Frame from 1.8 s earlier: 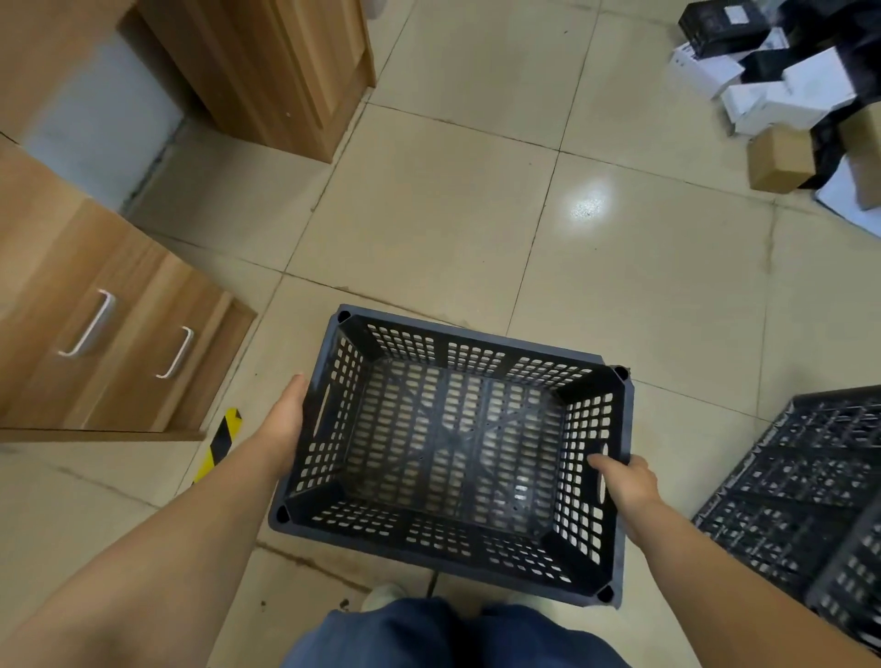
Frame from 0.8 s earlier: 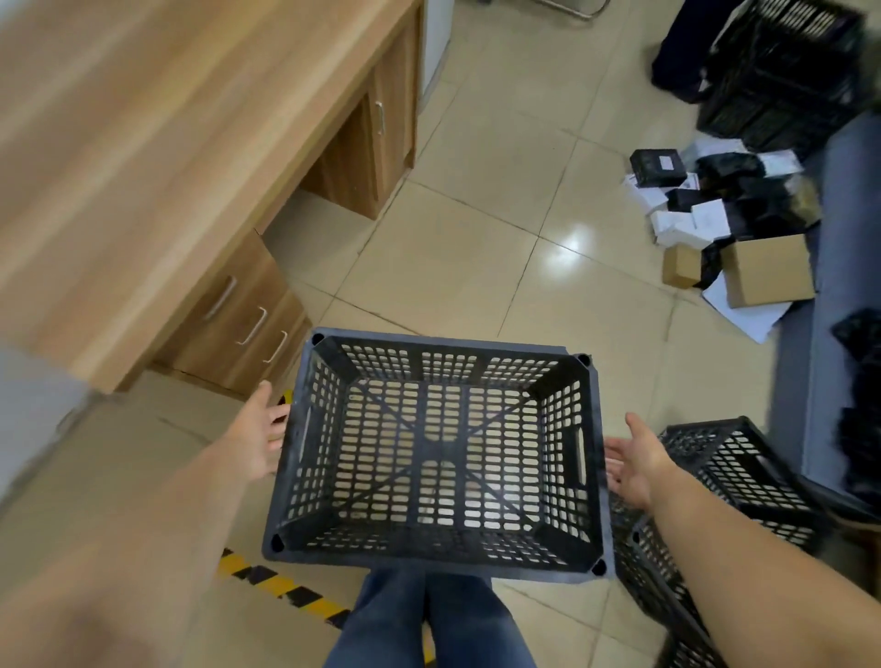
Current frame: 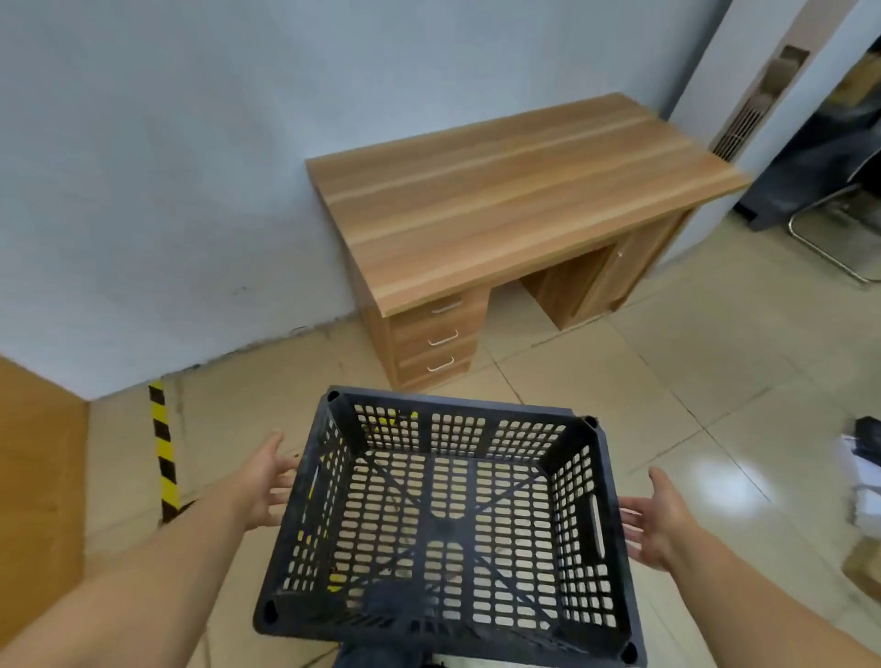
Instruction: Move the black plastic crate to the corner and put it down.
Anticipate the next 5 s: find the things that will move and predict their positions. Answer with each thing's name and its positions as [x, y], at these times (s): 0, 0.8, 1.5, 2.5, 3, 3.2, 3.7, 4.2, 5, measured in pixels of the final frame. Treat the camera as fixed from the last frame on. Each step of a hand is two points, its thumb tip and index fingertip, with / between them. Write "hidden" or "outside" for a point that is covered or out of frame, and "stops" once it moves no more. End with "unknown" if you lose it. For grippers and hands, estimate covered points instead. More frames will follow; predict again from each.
black plastic crate: [447, 523] [175, 548] [46, 429] [152, 347] [177, 366] [183, 365] [183, 362] [184, 361] [192, 363]
left hand: [283, 433]/[314, 471] outside outside [21, 353]/[55, 368] [70, 375]/[95, 384] [80, 374]/[103, 384] [77, 370]/[105, 379] [79, 369]/[106, 379] [87, 325]/[108, 333]
right hand: [641, 468]/[601, 507] [335, 377]/[331, 431] [201, 300]/[209, 345] [235, 282]/[244, 308] [253, 308]/[253, 332] [255, 309]/[256, 332] [258, 310]/[256, 331] [258, 309]/[255, 329] [213, 297]/[214, 307]

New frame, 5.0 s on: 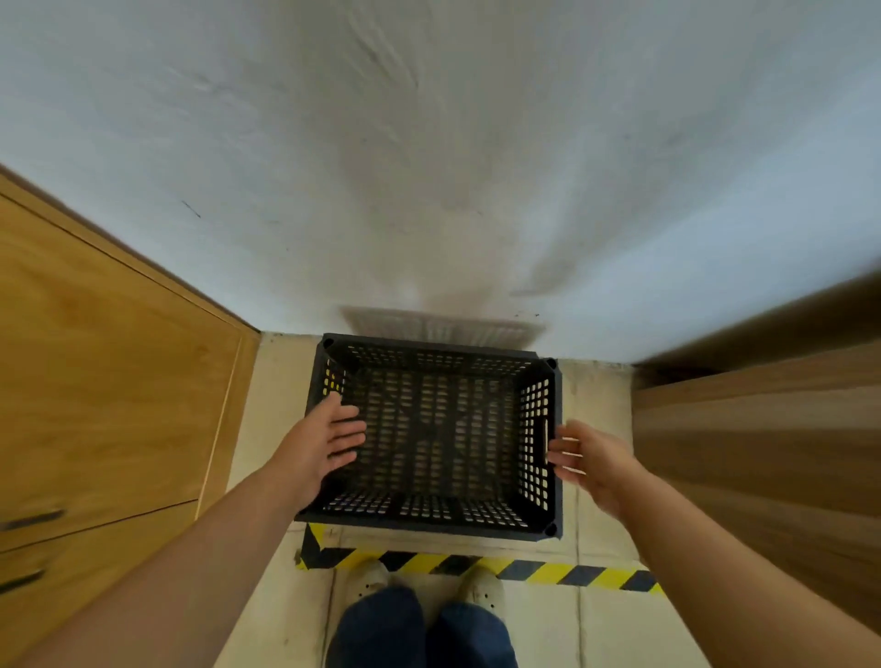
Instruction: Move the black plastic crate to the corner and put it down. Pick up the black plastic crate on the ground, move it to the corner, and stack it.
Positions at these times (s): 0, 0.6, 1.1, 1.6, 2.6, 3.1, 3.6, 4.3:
left hand: [339, 399]/[363, 414] [565, 407]/[558, 419] [679, 528]/[661, 544] outside unknown
right hand: [564, 428]/[550, 436] [836, 487]/[785, 493] outside unknown

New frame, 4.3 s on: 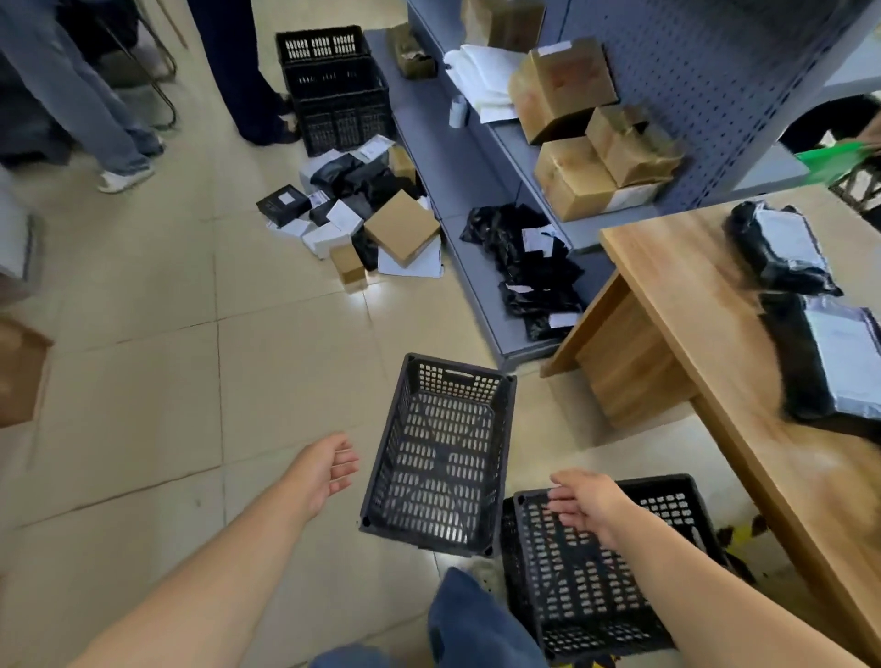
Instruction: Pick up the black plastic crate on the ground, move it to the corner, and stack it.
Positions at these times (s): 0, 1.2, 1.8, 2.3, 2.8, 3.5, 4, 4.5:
black plastic crate: [443, 455] [442, 469] [429, 474] [395, 462] [336, 446] [218, 521] [145, 640] outside
left hand: [345, 438]/[354, 449] [369, 403]/[384, 414] [336, 397]/[366, 418] [247, 390]/[293, 413] [80, 431]/[163, 446] outside outside outside
right hand: [556, 476]/[552, 486] [514, 425]/[503, 440] [508, 417]/[483, 428] [477, 368]/[454, 392] [383, 319]/[369, 360] [169, 355]/[191, 416] outside/[25, 536] outside

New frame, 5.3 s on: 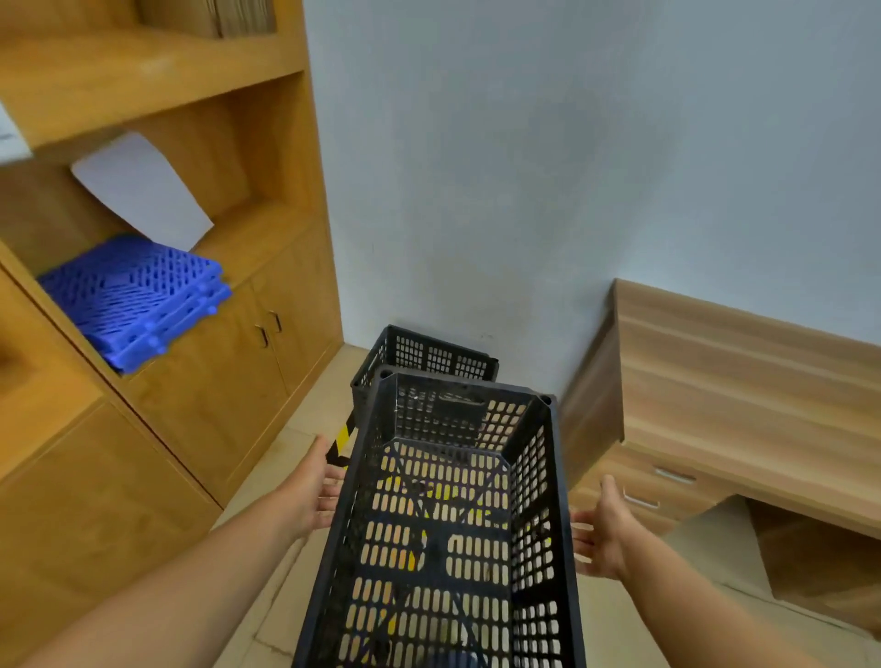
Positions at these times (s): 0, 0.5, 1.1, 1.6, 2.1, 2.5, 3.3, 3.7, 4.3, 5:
black plastic crate: [443, 537] [466, 409] [436, 339] [421, 313] [434, 304] [438, 307] [435, 300] stops
left hand: [327, 438]/[350, 478] [368, 342]/[388, 378] [352, 303]/[369, 332] [338, 296]/[357, 319] [359, 312]/[381, 324] [376, 320]/[399, 337] [369, 302]/[391, 317] [361, 265]/[376, 277] [374, 259]/[383, 276] [373, 268]/[381, 286]
right hand: [601, 477]/[557, 522] [566, 346]/[545, 388] [509, 291]/[498, 321] [474, 265]/[466, 285] [454, 254]/[456, 275] [446, 261]/[449, 274] [452, 260]/[447, 271] [498, 279]/[491, 293] [505, 310]/[491, 325] [511, 301]/[494, 310]

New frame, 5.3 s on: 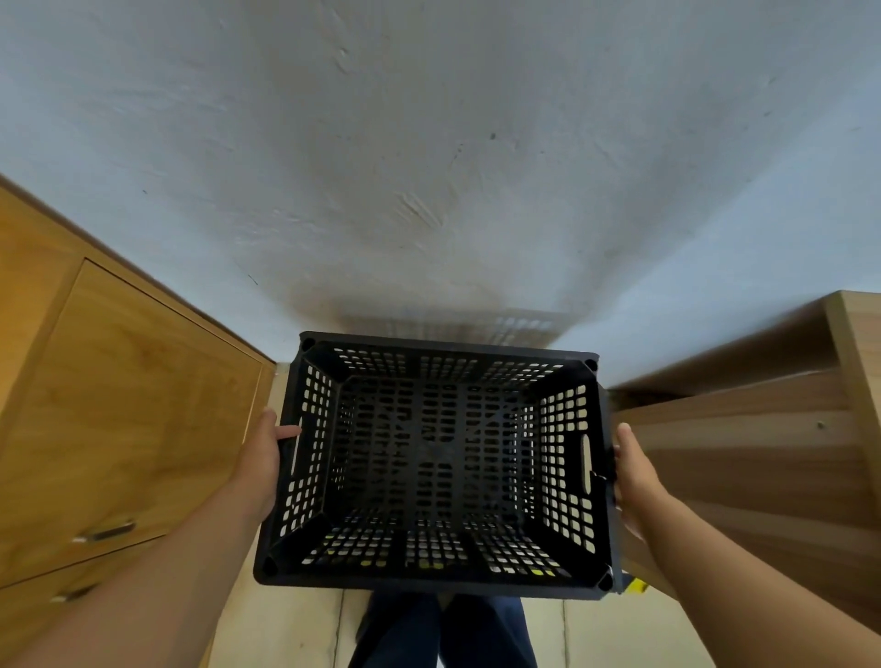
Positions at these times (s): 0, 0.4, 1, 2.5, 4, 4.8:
black plastic crate: [440, 461] [433, 470] [438, 484] [437, 446] [469, 540] [469, 540]
left hand: [271, 411]/[307, 431] [285, 422]/[300, 436] [328, 523]/[297, 495] [355, 375]/[335, 322] outside/[730, 654] outside
right hand: [615, 425]/[583, 451] [620, 435]/[594, 451] [560, 540]/[614, 517] [542, 391]/[584, 357] outside unknown

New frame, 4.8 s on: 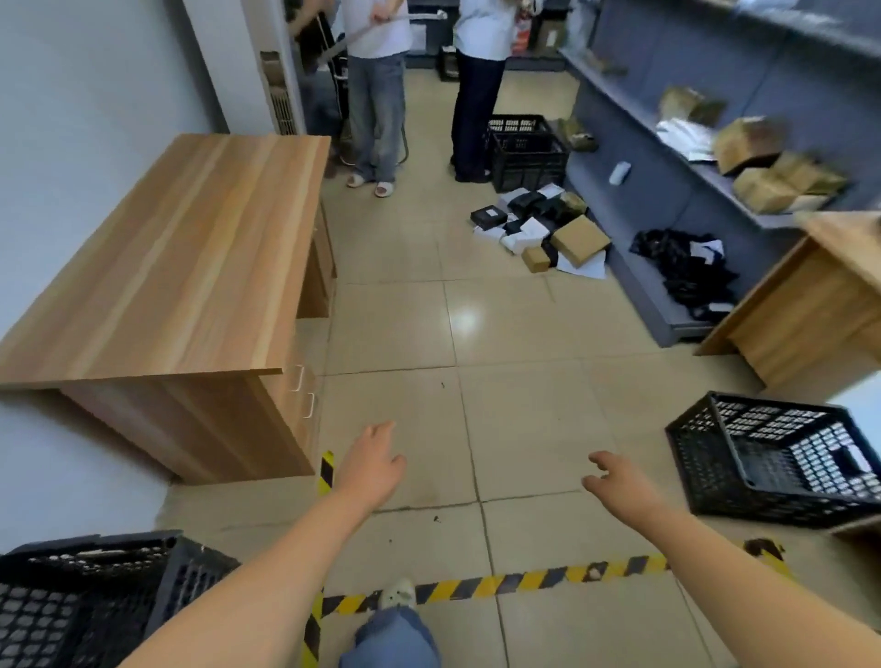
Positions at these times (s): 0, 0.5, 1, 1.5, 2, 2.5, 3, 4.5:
left hand: [398, 455]/[391, 421] [546, 371]/[539, 345] [667, 368]/[662, 348] [769, 399]/[756, 379] [801, 363]/[777, 354] [783, 335]/[786, 354] [760, 377]/[769, 395] [702, 414]/[705, 425]
right hand: [583, 479]/[590, 458] [724, 474]/[734, 473] [844, 489]/[849, 493] outside outside outside outside [838, 449]/[815, 460]

